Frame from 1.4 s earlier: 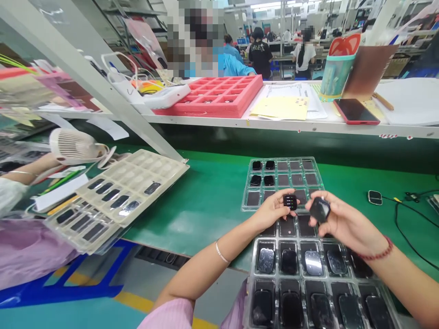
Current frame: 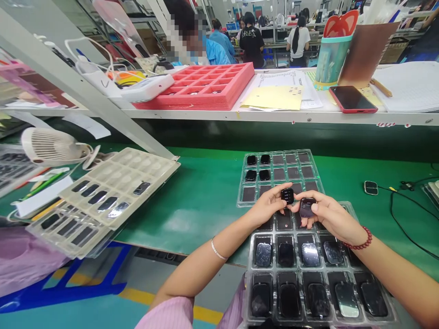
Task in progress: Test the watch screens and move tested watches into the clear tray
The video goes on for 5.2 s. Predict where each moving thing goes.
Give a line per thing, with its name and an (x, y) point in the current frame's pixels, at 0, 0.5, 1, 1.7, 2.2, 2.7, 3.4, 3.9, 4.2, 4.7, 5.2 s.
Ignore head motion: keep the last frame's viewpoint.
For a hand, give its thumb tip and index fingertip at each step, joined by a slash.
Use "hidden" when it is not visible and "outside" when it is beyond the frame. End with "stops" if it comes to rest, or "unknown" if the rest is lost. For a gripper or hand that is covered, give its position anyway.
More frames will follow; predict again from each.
black square smartwatch: (287, 195) (288, 195) (287, 196) (289, 197) (289, 197) (290, 200) (290, 201) (290, 199) (286, 202) (280, 175) (278, 174)
black square smartwatch: (308, 207) (316, 205) (324, 202) (314, 202) (312, 199) (308, 204) (307, 204) (308, 201) (311, 205) (301, 176) (294, 173)
left hand: (289, 202)/(293, 184) (289, 204)/(293, 184) (288, 203)/(293, 184) (291, 203)/(294, 186) (292, 204)/(294, 187) (293, 208)/(295, 192) (294, 209)/(295, 193) (293, 204)/(295, 191) (292, 207)/(295, 195) (282, 175)/(283, 171) (297, 195)/(299, 193)

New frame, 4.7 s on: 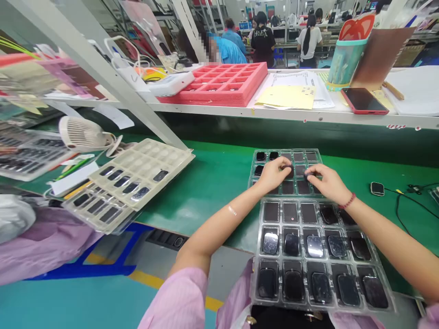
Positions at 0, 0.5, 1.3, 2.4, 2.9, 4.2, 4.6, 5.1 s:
black square smartwatch: (329, 215) (329, 215) (294, 189) (301, 193) (301, 196) (300, 195) (302, 201) (300, 196)
black square smartwatch: (347, 217) (347, 217) (314, 194) (320, 197) stops
left hand: (290, 171)/(292, 168) (304, 191)/(306, 190) (299, 191)/(301, 181) (301, 201)/(307, 188) (301, 204)/(308, 192) (305, 202)/(307, 186) (303, 198)/(309, 192) (303, 203)/(307, 191)
right hand: (308, 177)/(305, 175) (329, 194)/(329, 199) (314, 195)/(308, 186) (318, 200)/(311, 190) (317, 202)/(314, 195) (316, 202)/(312, 191) (318, 199)/(312, 195) (318, 203)/(312, 193)

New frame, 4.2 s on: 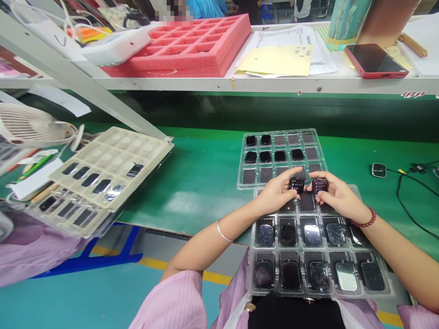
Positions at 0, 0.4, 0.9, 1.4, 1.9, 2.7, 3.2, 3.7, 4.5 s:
left hand: (302, 191)/(304, 173) (300, 186)/(306, 179) (299, 191)/(304, 177) (298, 188)/(304, 183) (298, 188)/(303, 183) (297, 190)/(301, 179) stops

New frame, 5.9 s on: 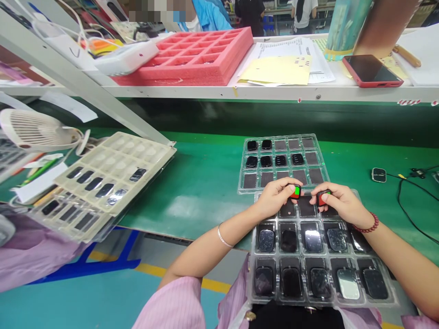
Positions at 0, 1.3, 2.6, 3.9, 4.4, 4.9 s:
black square smartwatch: (295, 191) (293, 191) (292, 187) (285, 172) (296, 185) (296, 190)
black square smartwatch: (323, 197) (324, 194) (319, 190) (328, 175) (324, 186) (324, 191)
left hand: (297, 186)/(303, 185) (300, 195)/(303, 186) (297, 198)/(301, 181) (277, 165)/(298, 176) (300, 197)/(303, 174) (299, 195)/(305, 183)
right hand: (317, 195)/(311, 196) (316, 199)/(313, 193) (317, 199)/(310, 184) (334, 172)/(315, 180) (317, 196)/(314, 178) (316, 197)/(314, 186)

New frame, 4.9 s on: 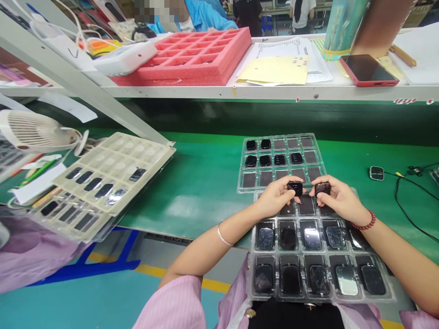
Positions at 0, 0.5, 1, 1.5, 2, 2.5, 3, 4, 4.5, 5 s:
black square smartwatch: (295, 188) (295, 188) (295, 191) (295, 187) (295, 187) (325, 268) (300, 218) (293, 184) (293, 187) (292, 191)
black square smartwatch: (322, 189) (322, 189) (322, 191) (321, 190) (321, 191) (322, 189) (341, 218) (324, 192) (337, 192) (355, 191)
left hand: (298, 193)/(303, 181) (298, 193)/(304, 182) (299, 192)/(303, 184) (297, 196)/(303, 180) (295, 198)/(303, 180) (302, 305)/(345, 262) (299, 244)/(318, 205) (298, 188)/(301, 179) unknown
right hand: (315, 195)/(313, 185) (315, 195)/(312, 185) (317, 190)/(312, 186) (315, 196)/(311, 188) (315, 201)/(311, 188) (317, 197)/(312, 184) (355, 217)/(325, 205) (323, 194)/(313, 182) unknown

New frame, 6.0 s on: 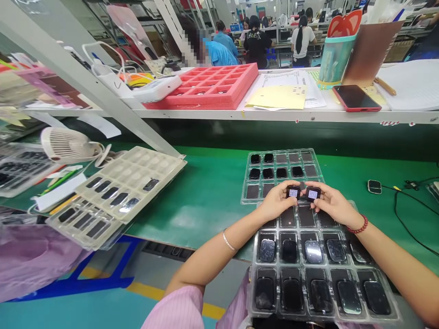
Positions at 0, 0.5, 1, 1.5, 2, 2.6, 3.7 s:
black square smartwatch: (293, 193) (298, 195) (299, 195) (299, 195) (294, 196) (280, 155) (283, 161)
black square smartwatch: (313, 194) (311, 196) (311, 197) (310, 197) (313, 197) (308, 154) (295, 160)
left hand: (299, 199)/(300, 184) (301, 200)/(304, 183) (301, 200)/(302, 185) (301, 200)/(302, 186) (298, 200)/(301, 188) (282, 156)/(283, 155) (268, 259)/(265, 247)
right hand: (312, 200)/(305, 183) (312, 201)/(305, 189) (311, 202)/(305, 190) (311, 202)/(304, 190) (311, 201)/(303, 190) (307, 157)/(304, 156) (290, 255)/(294, 247)

